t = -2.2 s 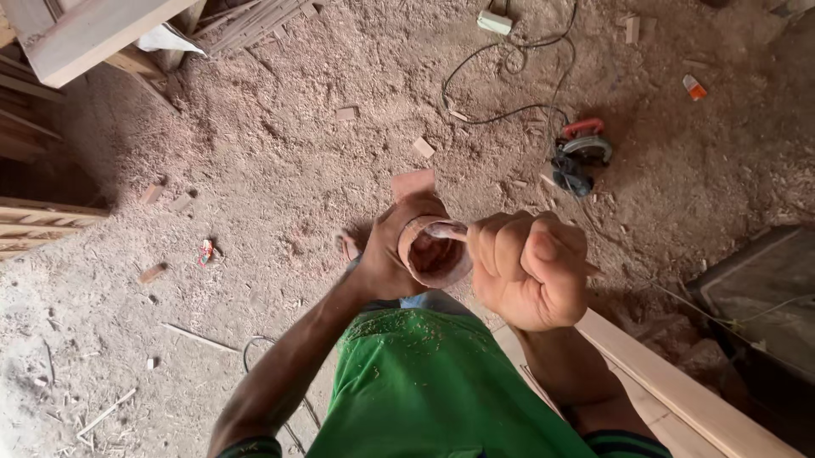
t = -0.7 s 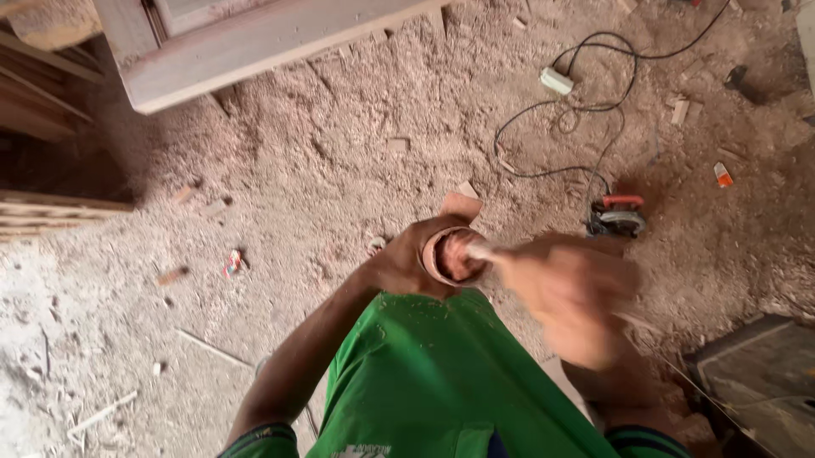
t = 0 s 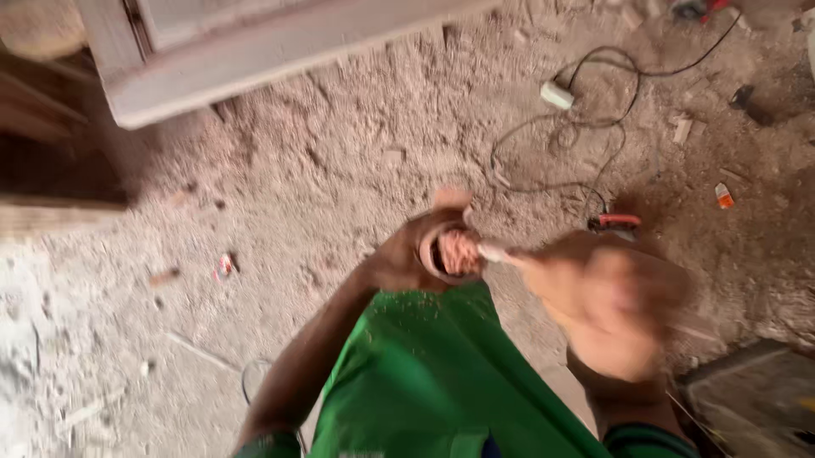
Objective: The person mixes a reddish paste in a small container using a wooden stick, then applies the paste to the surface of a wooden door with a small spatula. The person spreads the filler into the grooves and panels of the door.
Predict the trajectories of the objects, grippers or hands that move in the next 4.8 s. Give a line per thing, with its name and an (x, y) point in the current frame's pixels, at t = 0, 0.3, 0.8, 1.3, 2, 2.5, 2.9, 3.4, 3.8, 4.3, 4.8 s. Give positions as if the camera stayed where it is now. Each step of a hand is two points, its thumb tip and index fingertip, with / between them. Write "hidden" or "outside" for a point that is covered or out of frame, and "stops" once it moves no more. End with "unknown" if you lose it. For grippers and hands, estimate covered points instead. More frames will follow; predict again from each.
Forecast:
small round container of reddish paste: (451, 252) (498, 230) (534, 208) (563, 206) (554, 202) (525, 190) (530, 190) (521, 193) (521, 188) (532, 187) (526, 172)
wooden mixing stick: (586, 290) (638, 243) (740, 210) (754, 206) (707, 189) (612, 192) (701, 172) (586, 202) (584, 170) (561, 161) (529, 132)
small spatula with dark handle: (451, 202) (496, 178) (525, 159) (555, 156) (544, 153) (518, 142) (533, 141) (526, 146) (530, 140) (527, 136) (597, 157)
left hand: (455, 292)/(474, 229) (506, 268)/(518, 204) (542, 247)/(546, 181) (576, 241)/(583, 182) (569, 232)/(568, 181) (537, 225)/(540, 166) (534, 225)/(548, 166) (525, 226)/(536, 173) (542, 216)/(547, 166) (545, 221)/(550, 162) (549, 204)/(540, 137)
right hand: (591, 284)/(596, 314) (692, 248)/(682, 277) (766, 204)/(759, 234) (802, 194)/(786, 227) (717, 167)/(711, 207) (629, 198)/(623, 217) (743, 181)/(726, 206) (568, 201)/(563, 210) (598, 155)/(591, 185) (709, 74)/(665, 62) (626, 118)/(599, 125)

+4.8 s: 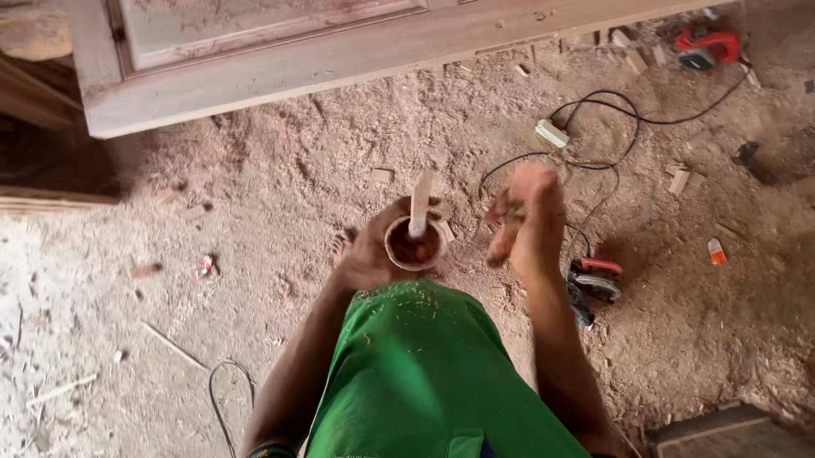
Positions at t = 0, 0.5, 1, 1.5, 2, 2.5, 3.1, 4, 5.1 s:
small round container of reddish paste: (415, 243) (377, 235) (359, 245) (318, 152) (395, 89) (641, 58) outside outside outside
wooden mixing stick: (422, 202) (405, 202) (400, 221) (349, 119) (466, 40) outside outside outside outside
small spatula with dark handle: (499, 229) (498, 238) (404, 236) (367, 163) (430, 155) (665, 126) outside outside outside
left hand: (437, 277)/(432, 209) (406, 247)/(385, 204) (385, 266)/(373, 216) (350, 179)/(341, 135) (396, 128)/(394, 77) (613, 118)/(611, 60) outside outside outside
right hand: (528, 195)/(505, 197) (516, 260)/(511, 242) (423, 242)/(426, 220) (381, 164)/(369, 153) (447, 158)/(440, 181) (691, 144)/(664, 159) outside outside outside

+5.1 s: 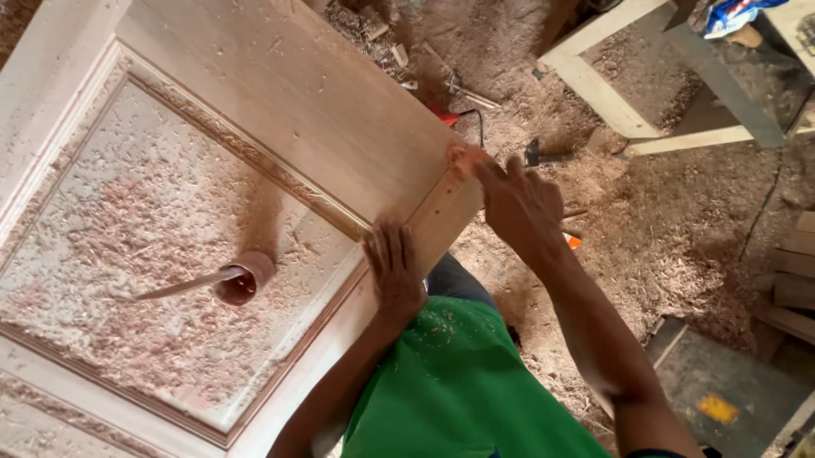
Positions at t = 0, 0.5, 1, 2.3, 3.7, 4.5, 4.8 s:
small spatula with dark handle: (481, 162) (478, 165) (485, 168) (452, 238) (433, 255) (453, 255) (499, 200)
left hand: (419, 268)/(403, 226) (413, 278)/(403, 235) (416, 294)/(400, 246) (406, 309)/(404, 268) (408, 309)/(409, 277) (417, 320)/(411, 285) (423, 328)/(414, 288)
right hand: (494, 192)/(483, 170) (482, 174)/(468, 154) (489, 168)/(478, 150) (458, 252)/(442, 231) (445, 282)/(436, 255) (449, 262)/(443, 246) (499, 201)/(497, 190)

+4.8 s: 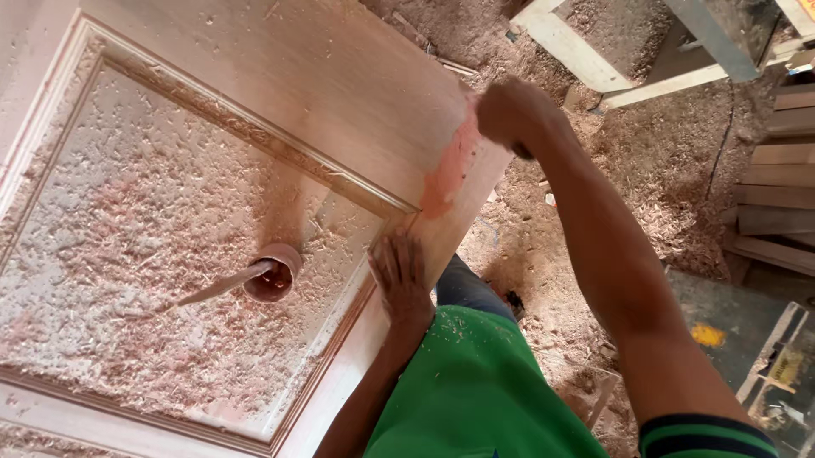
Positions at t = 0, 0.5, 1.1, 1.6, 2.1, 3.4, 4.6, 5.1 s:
small spatula with dark handle: (492, 121) (452, 223) (508, 155) (470, 196) (516, 177) (459, 137) (550, 4) outside
left hand: (426, 274)/(413, 231) (426, 273)/(419, 233) (424, 274)/(415, 240) (401, 306)/(393, 273) (402, 301)/(394, 268) (368, 259)/(370, 249) outside (161, 308)/(118, 331)
right hand: (493, 120)/(488, 111) (446, 230)/(438, 219) (509, 153)/(508, 153) (461, 195)/(466, 187) (498, 189)/(515, 188) (476, 119)/(446, 151) outside outside

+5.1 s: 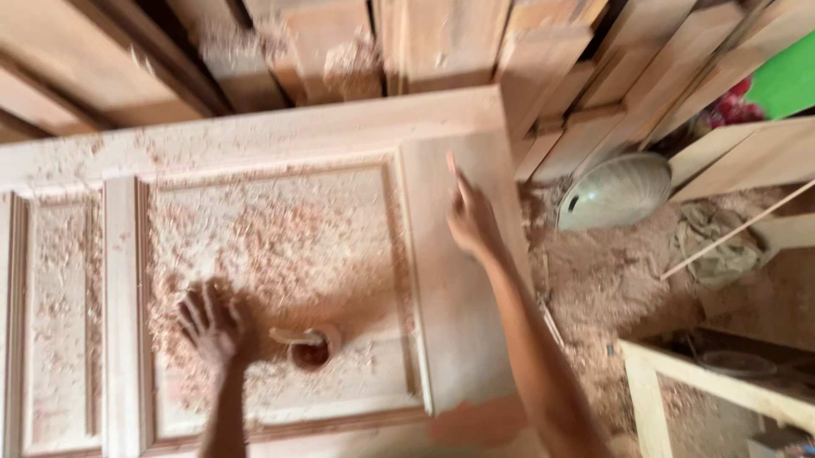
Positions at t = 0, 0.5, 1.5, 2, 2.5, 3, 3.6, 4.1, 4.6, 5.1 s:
small spatula with dark handle: (458, 186) (430, 152) (489, 128) (521, 128) (453, 150) (437, 126) (452, 126) (532, 125) (431, 133) (527, 130)
left hand: (234, 295)/(199, 277) (243, 298)/(214, 285) (234, 304)/(214, 293) (233, 301)/(215, 290) (228, 303)/(208, 291) (230, 306)/(208, 293) (225, 312)/(206, 299) stops
right hand: (451, 199)/(453, 156) (429, 167)/(430, 168) (499, 131)/(485, 139) (515, 130)/(513, 127) (426, 159)/(446, 158) (420, 142)/(432, 129) (442, 143)/(471, 139) (533, 122)/(517, 128) (439, 125)/(449, 135) (522, 134)/(514, 136)

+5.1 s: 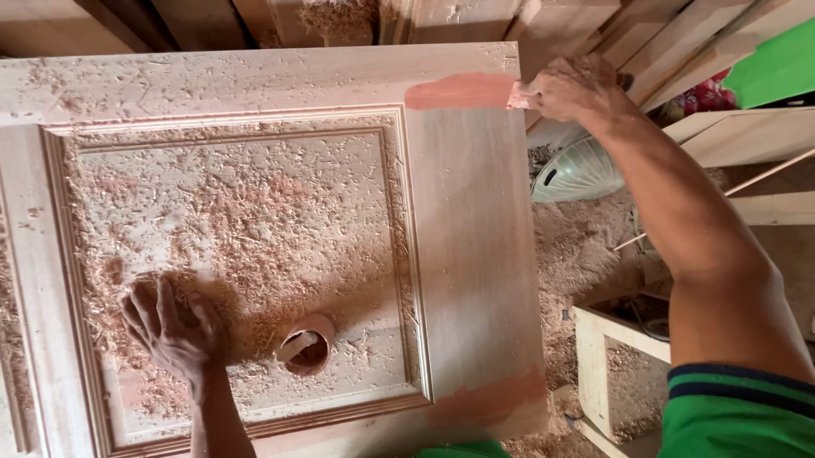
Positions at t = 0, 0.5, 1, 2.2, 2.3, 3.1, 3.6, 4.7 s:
small spatula with dark handle: (539, 93) (474, 106) (472, 99) (467, 88) (462, 92) (467, 121) (443, 298) (247, 453)
left hand: (188, 286)/(158, 269) (188, 287)/(161, 270) (188, 291)/(160, 273) (196, 291)/(166, 270) (194, 291)/(165, 272) (197, 289)/(161, 269) (207, 286)/(155, 266) outside/(100, 441)
right hand: (534, 97)/(522, 97) (473, 110)/(472, 107) (457, 105)/(473, 107) (467, 86)/(455, 91) (456, 97)/(459, 103) (450, 114)/(461, 111) (411, 306)/(432, 259) outside/(239, 435)

